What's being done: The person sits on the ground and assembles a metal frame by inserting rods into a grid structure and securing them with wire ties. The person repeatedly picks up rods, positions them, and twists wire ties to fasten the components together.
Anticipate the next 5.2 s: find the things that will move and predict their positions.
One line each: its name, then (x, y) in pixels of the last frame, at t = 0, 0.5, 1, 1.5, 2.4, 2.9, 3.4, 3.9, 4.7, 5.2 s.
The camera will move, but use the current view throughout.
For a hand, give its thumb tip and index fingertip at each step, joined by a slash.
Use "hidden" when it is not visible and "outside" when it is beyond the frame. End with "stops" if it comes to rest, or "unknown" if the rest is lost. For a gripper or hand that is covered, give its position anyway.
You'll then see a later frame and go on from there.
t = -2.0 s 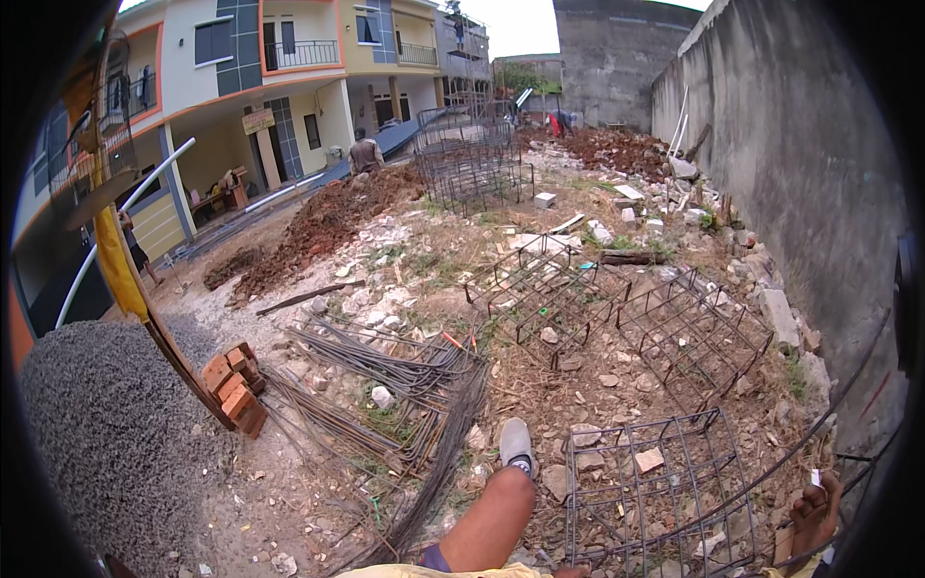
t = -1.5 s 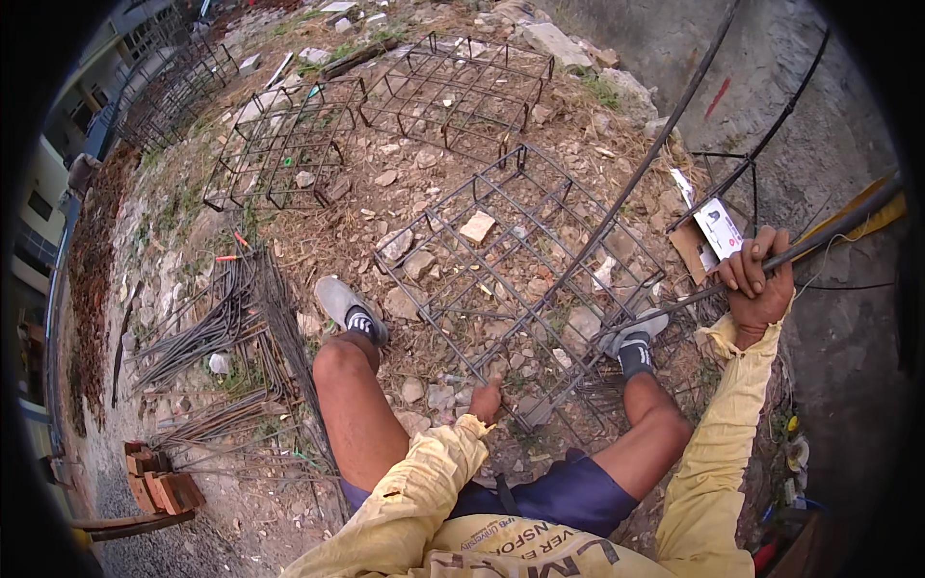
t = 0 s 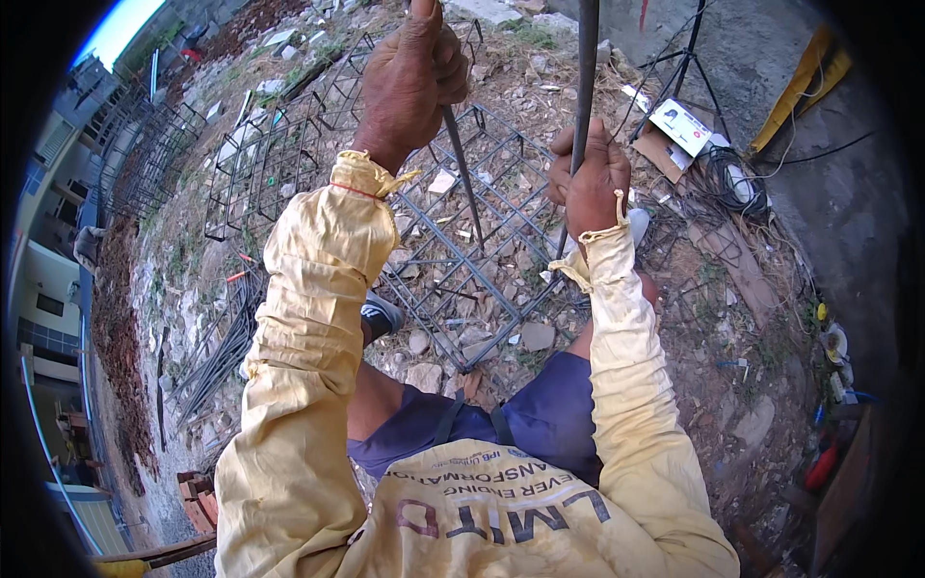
rebar grid cage: (470, 238) (470, 238) (470, 238) (470, 238) (470, 238) (470, 238) (470, 238) (493, 211) (477, 202) (465, 204)
long bent rebar rod: (449, 123) (430, 106) (422, 95) (424, 94) (446, 95) (436, 75) (386, 153) (368, 140) (333, 80) (338, 111)
long bent rebar rod: (582, 123) (590, 135) (604, 138) (612, 140) (612, 140) (612, 140) (612, 140) (571, 73) (391, 38) (368, 66)
left hand: (416, 1)/(429, 58) outside/(415, 44) outside/(403, 37) outside/(414, 33) (463, 4)/(455, 44) (469, 65)/(460, 96) (436, 146)/(427, 178) (432, 154)/(444, 189) (329, 46)/(334, 66) (351, 109)/(358, 115)
right hand: (597, 118)/(560, 146) (613, 125)/(568, 151) (622, 125)/(582, 147) (754, 274)/(714, 223) unknown

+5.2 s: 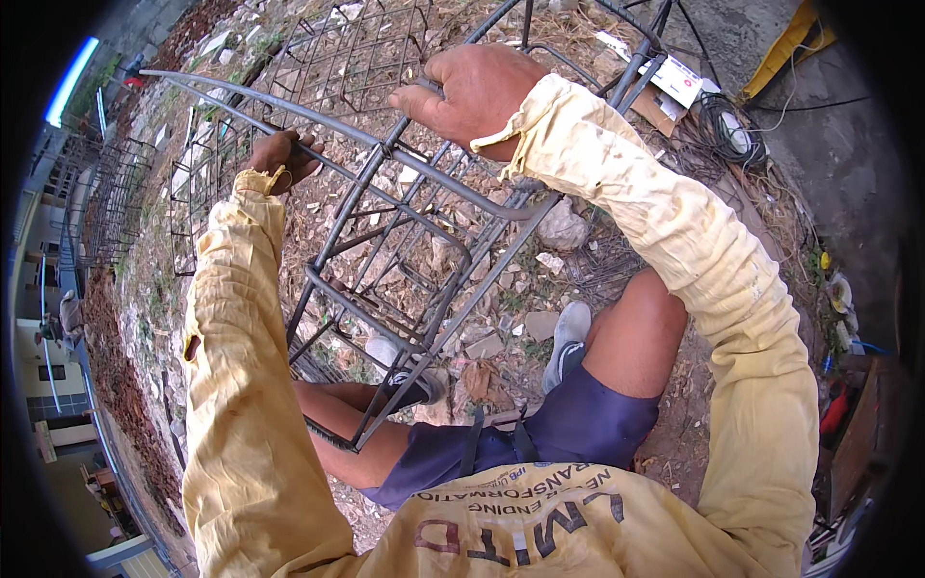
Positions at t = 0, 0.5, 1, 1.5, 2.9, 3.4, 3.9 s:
rebar grid cage: (448, 224) (433, 197) (417, 195) (421, 191) (410, 185) (434, 169) (444, 177)
long bent rebar rod: (282, 137) (310, 123) (323, 122) (314, 123) (319, 134) (352, 117) (359, 125)
long bent rebar rod: (296, 108) (319, 86) (339, 90) (296, 134) (278, 135) (372, 143) (396, 197)
left hand: (296, 131)/(306, 136) (329, 126)/(332, 128) (498, 405)/(495, 375) (479, 272)/(451, 267) (457, 227)/(451, 229) (464, 229)/(460, 226) (482, 254)/(465, 243)
right hand: (399, 101)/(450, 103) (406, 80)/(442, 78) (395, 70)/(434, 73) (406, 67)/(449, 67) (607, 24)/(590, 15) (644, 240)/(630, 230) (529, 232)/(524, 224)

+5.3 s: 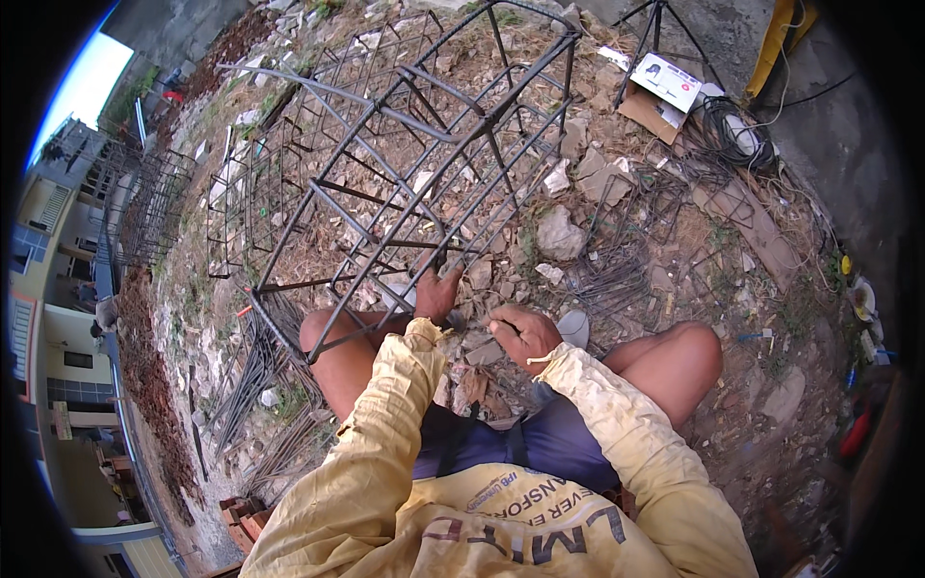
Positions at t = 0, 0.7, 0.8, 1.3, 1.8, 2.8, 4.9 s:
rebar grid cage: (426, 181) (413, 180) (415, 180) (416, 178) (419, 180) (428, 189) (443, 192)
left hand: (458, 267)/(442, 250) (448, 262)/(438, 251) (448, 263)/(438, 252) (448, 264)/(439, 253) (440, 252)/(443, 255) (456, 281)/(452, 284) (458, 243)/(462, 255)
right hand: (497, 326)/(492, 320) (479, 326)/(476, 320) (478, 326)/(474, 319) (478, 319)/(476, 314) (483, 312)/(484, 310) (452, 262)/(447, 257) (466, 244)/(473, 246)

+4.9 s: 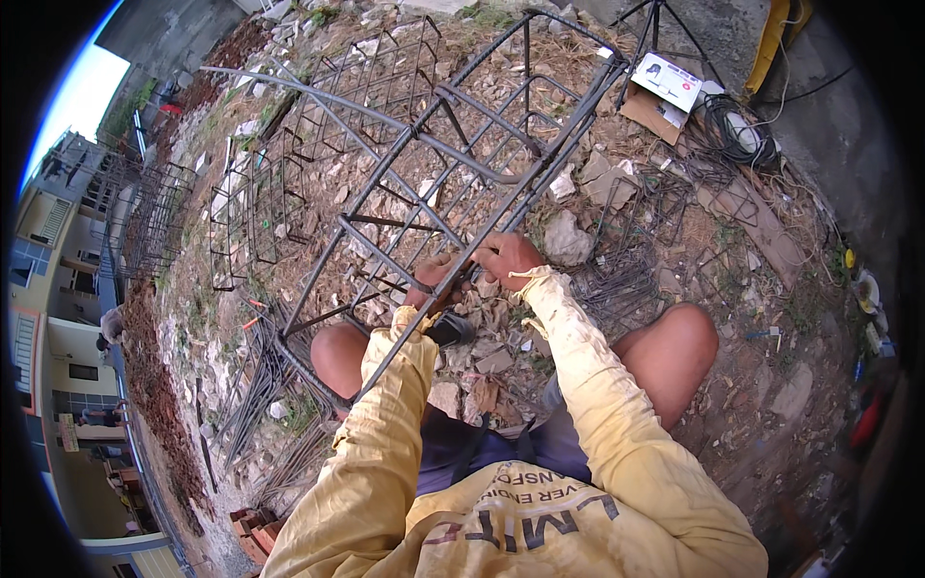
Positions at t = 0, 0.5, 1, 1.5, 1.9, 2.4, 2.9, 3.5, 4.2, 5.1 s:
left hand: (465, 254)/(469, 266) (461, 264)/(472, 267) (468, 275)/(476, 264) (463, 266)/(476, 263) (468, 253)/(481, 251) (465, 256)/(478, 252) (469, 270)/(463, 257) (455, 264)/(464, 265) (469, 256)/(470, 262) (475, 256)/(469, 261)
right hand: (474, 255)/(481, 256) (460, 252)/(456, 240) (466, 239)/(472, 235) (474, 242)/(480, 236) (476, 238)/(473, 236) (482, 247)/(474, 244) (481, 239)/(481, 233) (474, 272)/(478, 263) (493, 254)/(496, 263) (494, 266)/(498, 262)

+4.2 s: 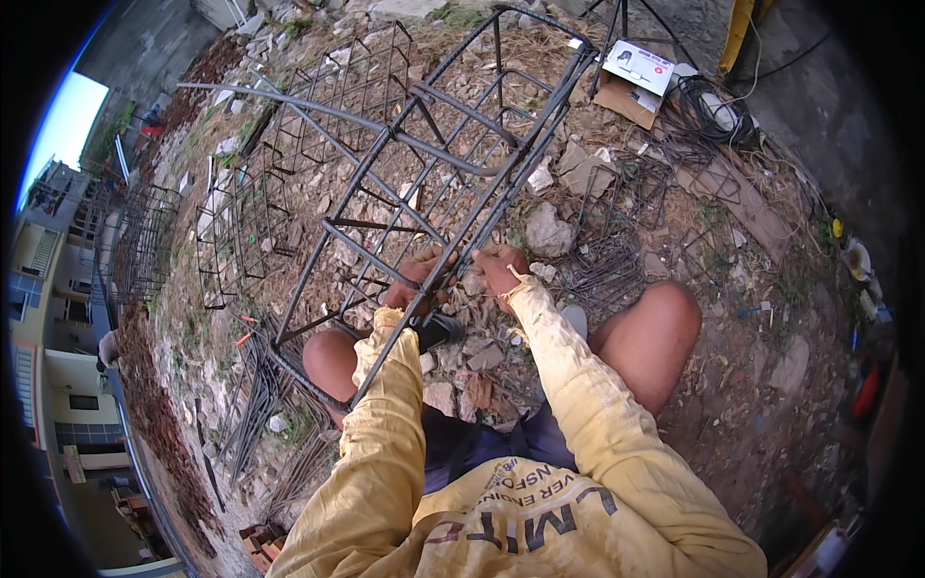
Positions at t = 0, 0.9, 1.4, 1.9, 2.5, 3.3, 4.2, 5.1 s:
rebar grid cage: (431, 199) (428, 201) (434, 202) (454, 198) (471, 200) (439, 203) (455, 195) (456, 198)
long bent rebar rod: (347, 155) (350, 158) (354, 157) (353, 135) (302, 123) (267, 134) (344, 142) (348, 142)
long bent rebar rod: (330, 110) (329, 107) (340, 105) (355, 79) (319, 75) (282, 95) (340, 92) (348, 86)
metal wire-tying pincers: hidden (431, 287) (434, 283) hidden hidden (336, 283) (518, 258) (469, 225)
left hand: (451, 254)/(453, 260) (456, 254)/(451, 258) (461, 253)/(456, 258) (472, 253)/(467, 257) (489, 246)/(483, 249) (480, 252)/(478, 253) (469, 254)/(477, 264) (463, 271)/(471, 253)
right hand: (474, 250)/(478, 259) (476, 262)/(480, 258) (485, 249)/(493, 252) (499, 259)/(504, 262) (388, 289)/(390, 281) (326, 231)/(330, 246) (541, 280)/(524, 256) (500, 237)/(491, 222)

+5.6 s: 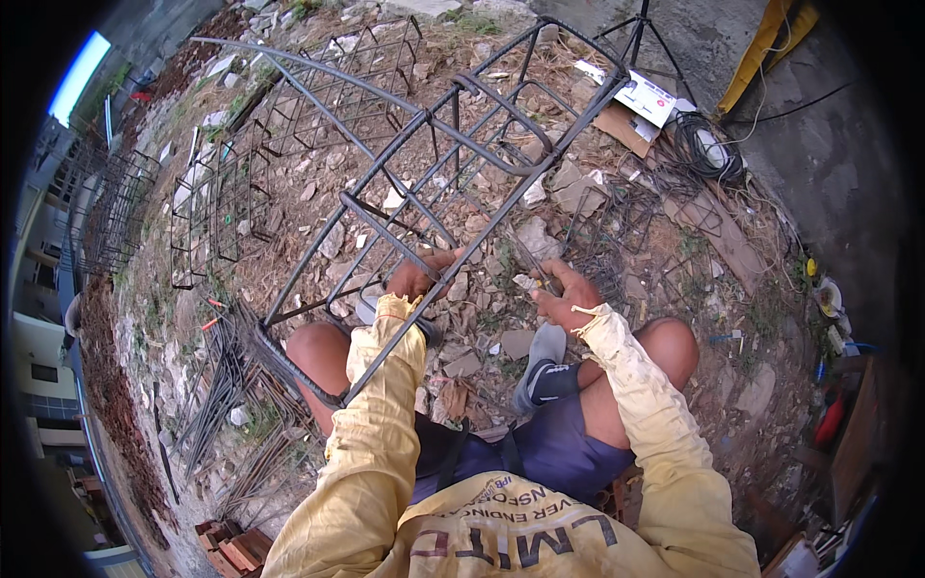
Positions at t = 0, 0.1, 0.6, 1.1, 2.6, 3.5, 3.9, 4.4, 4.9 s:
long bent rebar rod: (347, 79) (349, 78) (355, 80) (358, 77) (366, 72) (354, 75) (367, 76) (362, 73) (350, 73)
metal wire-tying pincers: (535, 269) (531, 278) (439, 249) (439, 233) (448, 237) (508, 288) (455, 242) (546, 252) (519, 277)
left hand: (457, 269)/(458, 251) (459, 271)/(458, 257) (444, 275)/(449, 270) (462, 255)/(460, 269) (456, 270)/(463, 268) (446, 258)/(458, 265) (447, 269)/(458, 269) (448, 257)/(459, 262) (440, 257)/(449, 262)
right hand: (535, 295)/(537, 276) (534, 304)/(534, 287) (469, 278)/(445, 264) (477, 258)/(460, 234) (491, 250)/(481, 228) (516, 309)/(511, 276) (491, 263)/(466, 241) (544, 275)/(545, 239) (536, 327)/(513, 291)

